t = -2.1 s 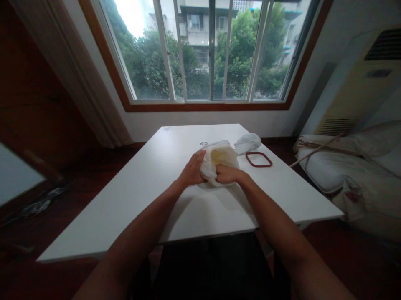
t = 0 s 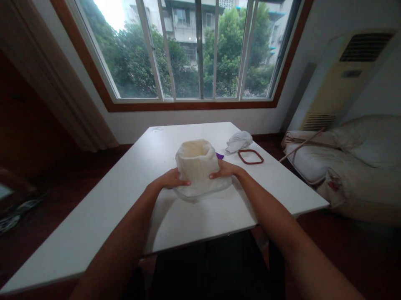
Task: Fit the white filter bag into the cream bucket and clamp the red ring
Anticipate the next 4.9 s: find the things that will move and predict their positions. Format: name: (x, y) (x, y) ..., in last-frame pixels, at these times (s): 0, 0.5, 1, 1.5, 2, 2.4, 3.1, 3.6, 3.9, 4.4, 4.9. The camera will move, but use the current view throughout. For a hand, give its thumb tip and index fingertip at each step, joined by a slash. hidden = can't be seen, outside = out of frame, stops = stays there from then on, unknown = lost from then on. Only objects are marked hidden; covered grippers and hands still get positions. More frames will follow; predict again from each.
red square ring: (251, 157) (251, 157) (251, 156) (226, 125) (197, 134) (192, 144) (194, 147) (193, 143) (194, 144) (196, 145) (197, 147)
left hand: (188, 184)/(190, 172) (185, 172)/(178, 151) (187, 159)/(185, 150) (188, 157)/(186, 150) (189, 156)/(179, 141) (189, 155)/(181, 142) (190, 156)/(186, 146) (182, 154)/(184, 151) (181, 151)/(182, 144) (191, 155)/(189, 147) (192, 155)/(194, 150)
right hand: (211, 180)/(204, 164) (219, 163)/(219, 151) (243, 160)/(247, 157) (231, 141)/(230, 139) (210, 149)/(207, 147) (207, 154)/(205, 151) (211, 148)/(209, 148) (216, 147)/(212, 135) (213, 149)/(213, 141) (210, 148)/(211, 148) (212, 147)/(210, 147)

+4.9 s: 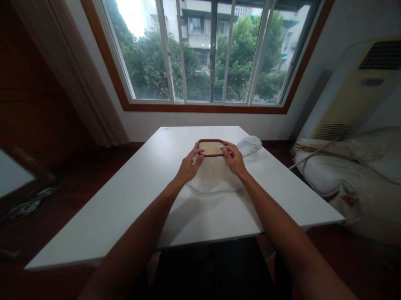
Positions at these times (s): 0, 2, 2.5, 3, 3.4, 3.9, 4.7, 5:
cream plastic bucket: (211, 166) (210, 163) (216, 151) (260, 145) (260, 153) (258, 152) (263, 153) (263, 153)
red square ring: (211, 148) (210, 149) (219, 130) (263, 127) (262, 136) stops
white filter bag: (213, 172) (211, 170) (216, 158) (254, 150) (252, 155) (250, 154) (258, 154) (258, 154)
small purple packet: (229, 159) (229, 159) (229, 159) (229, 159) (229, 159) (229, 159) (237, 154) (240, 156)
left hand: (203, 155)/(204, 150) (211, 179)/(202, 156) (214, 174)/(199, 151) (209, 175)/(210, 167) (209, 176)/(211, 171) (209, 176)/(210, 171) (206, 175)/(207, 171) (195, 162)/(191, 155)
right hand: (223, 149)/(220, 148) (212, 178)/(208, 159) (218, 159)/(217, 147) (248, 147)/(275, 138) (250, 154)/(278, 149) (251, 143)/(272, 137) (233, 160)/(237, 159) (218, 163)/(221, 156)

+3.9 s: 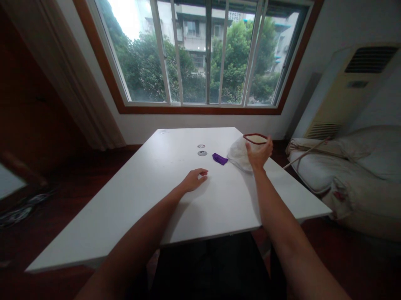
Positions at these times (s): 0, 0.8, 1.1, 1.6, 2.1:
small purple packet: (220, 158) (233, 155) stops
left hand: (206, 177)/(208, 172) (204, 175)/(205, 172) (193, 164)/(188, 157) (191, 172)/(188, 166) (191, 172)/(188, 166)
right hand: (245, 145)/(265, 138) (230, 160)/(234, 159) (215, 164)/(218, 157) (213, 169)/(216, 164) (213, 169)/(216, 163)

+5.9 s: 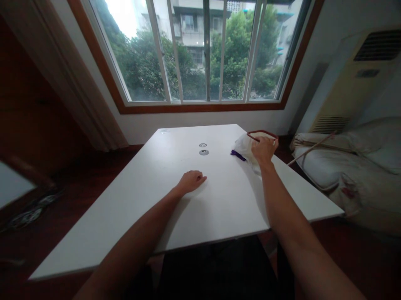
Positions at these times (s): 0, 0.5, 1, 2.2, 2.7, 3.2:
cream plastic bucket: (260, 151) (243, 140) (201, 162) (202, 161) (204, 157) (204, 157)
red square ring: (262, 137) (247, 127) (201, 148) (237, 130) (190, 150) (161, 164)
white filter bag: (252, 152) (239, 146) (199, 166) (205, 165) (208, 164) (208, 162)
left hand: (206, 177)/(200, 182) (211, 174)/(204, 160) (203, 176)/(184, 148) (205, 172)/(185, 149) (175, 151)/(178, 159) (154, 165)/(151, 171)
right hand: (255, 142)/(256, 140) (243, 140)/(243, 139) (213, 159)/(213, 157) (232, 142)/(231, 142) (205, 166)/(197, 164) (228, 156)/(227, 158)

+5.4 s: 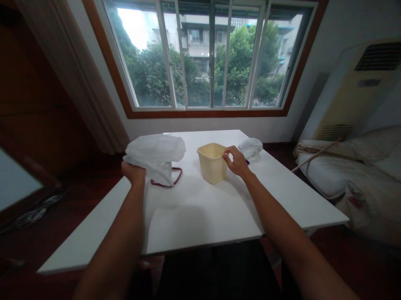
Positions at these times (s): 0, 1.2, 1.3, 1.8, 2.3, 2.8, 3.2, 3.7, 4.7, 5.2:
cream plastic bucket: (213, 163) (209, 161) (209, 161) (205, 160) (197, 157) (195, 154) stops
white filter bag: (155, 155) (154, 172) stops
white filter bag: (251, 148) (251, 148) (251, 148) (251, 148) (250, 148) (222, 167) (225, 183) (207, 163) (211, 178) (211, 178)
left hand: (140, 156)/(140, 155) (187, 159)/(181, 147) (197, 164)/(192, 149) (202, 164)/(199, 154) (192, 160)/(189, 150) (204, 167)/(201, 157) (217, 181)/(212, 181) (206, 168)/(204, 166) (206, 174)/(206, 172) (206, 169)/(203, 170)
right hand: (224, 155)/(224, 156) (243, 155)/(246, 151) (241, 156)/(245, 153) (238, 158)/(243, 153) (243, 153)/(245, 153) (226, 154)/(223, 150) (224, 176)/(222, 175) (211, 169)/(214, 173) (216, 166)/(216, 168) (210, 170)/(213, 172)

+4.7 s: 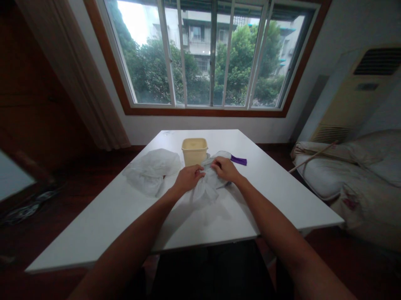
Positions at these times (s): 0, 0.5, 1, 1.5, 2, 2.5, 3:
white filter bag: (209, 178) (209, 178) (212, 169) (212, 174) (209, 167) (208, 172) (209, 166)
left hand: (204, 174)/(204, 171) (204, 168)/(201, 169) (192, 161)/(189, 163) (203, 171)/(204, 170) (192, 161)/(192, 156) (200, 167)/(199, 168) (185, 158)/(184, 157)
right hand: (214, 166)/(214, 168) (208, 169)/(211, 172) (224, 157)/(226, 160) (206, 173)/(205, 170) (219, 158)/(220, 156) (216, 164)/(216, 165) (233, 149)/(234, 148)

